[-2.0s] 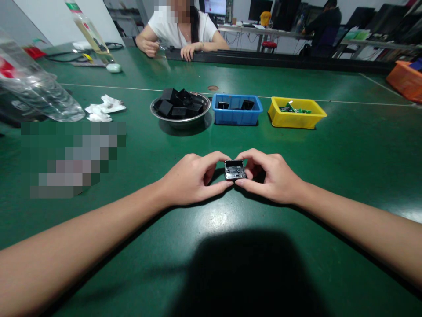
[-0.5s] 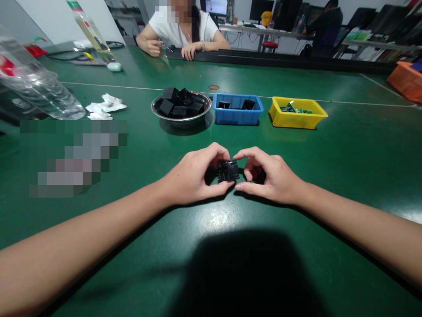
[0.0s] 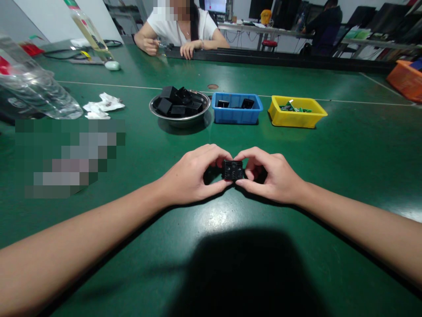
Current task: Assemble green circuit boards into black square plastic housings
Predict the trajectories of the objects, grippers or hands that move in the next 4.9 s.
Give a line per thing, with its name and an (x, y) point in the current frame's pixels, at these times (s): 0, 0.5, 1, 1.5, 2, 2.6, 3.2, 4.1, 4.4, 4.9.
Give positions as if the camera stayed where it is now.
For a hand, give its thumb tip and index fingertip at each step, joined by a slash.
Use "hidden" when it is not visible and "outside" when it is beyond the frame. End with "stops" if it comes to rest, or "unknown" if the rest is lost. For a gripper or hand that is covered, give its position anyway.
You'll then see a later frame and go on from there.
right hand: (237, 184)/(234, 166) (238, 185)/(236, 165) (238, 181)/(238, 167) (238, 180)/(237, 166) (238, 179)/(238, 165) (241, 178)/(242, 173) (240, 176)/(241, 172) (241, 176)/(241, 172) (241, 176)/(241, 172) (240, 181)/(237, 170)

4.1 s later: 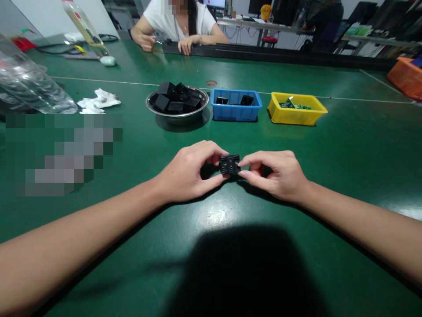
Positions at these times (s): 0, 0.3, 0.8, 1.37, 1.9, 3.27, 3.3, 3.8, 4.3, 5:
right hand: (240, 174)/(240, 170) (240, 173)/(240, 170) (238, 178)/(235, 167) (236, 180)/(235, 175) (237, 178)/(236, 173) (236, 179)/(234, 160) stops

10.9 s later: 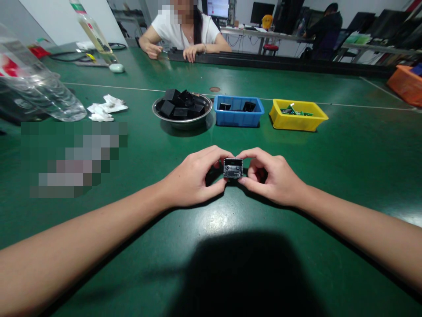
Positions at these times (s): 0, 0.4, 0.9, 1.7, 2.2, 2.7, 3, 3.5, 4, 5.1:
left hand: (225, 177)/(234, 164) (224, 176)/(232, 163) (218, 175)/(224, 164) stops
right hand: (240, 182)/(236, 164) (240, 181)/(235, 160) (248, 170)/(242, 158) (262, 150)/(275, 158) stops

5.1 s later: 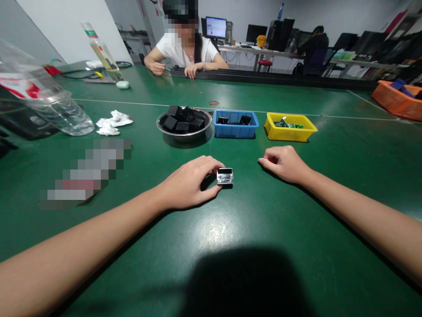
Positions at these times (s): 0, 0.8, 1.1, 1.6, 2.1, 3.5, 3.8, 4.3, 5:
black square plastic housing: (225, 177) (222, 177) (221, 179) (221, 179) hidden hidden (218, 193) (219, 183) (219, 183)
yellow tray of circuit boards: (291, 127) (291, 126) (286, 115) (249, 143) (242, 149) (295, 128) (292, 126) stops
left hand: (220, 185)/(225, 174) (218, 186)/(219, 176) (220, 185)/(221, 171) (224, 185)/(231, 162) (226, 178)/(229, 151) (234, 215)/(248, 193) (228, 202)/(238, 179) (230, 195)/(224, 182) (231, 194)/(225, 180)
right hand: (258, 162)/(270, 168) (278, 140)/(287, 136) (274, 142)/(282, 138) (251, 174)/(254, 169) (246, 181)/(248, 177) (283, 135)/(293, 131) (277, 141)/(280, 128) (247, 190)/(246, 183) (240, 195)/(254, 182)

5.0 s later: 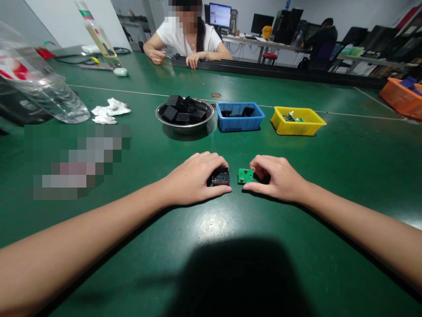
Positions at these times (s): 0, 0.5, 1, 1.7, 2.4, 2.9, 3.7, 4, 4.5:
black square plastic housing: (220, 177) (220, 177) (220, 177) (219, 173) (213, 161) stops
left hand: (232, 189)/(226, 175) (231, 189)/(225, 175) (231, 189)/(226, 175) (229, 183)/(225, 169) (240, 189)/(239, 180) (244, 183)/(232, 187) (241, 178)/(235, 185) (238, 177)/(234, 185) (241, 182)/(236, 191)
right hand: (241, 190)/(256, 178) (243, 188)/(249, 173) (248, 178)/(252, 179) (250, 186)/(255, 182) (244, 188)/(247, 194) (242, 181)/(245, 175) (247, 175)/(255, 180) (248, 173)/(254, 180) (246, 174)/(251, 176)

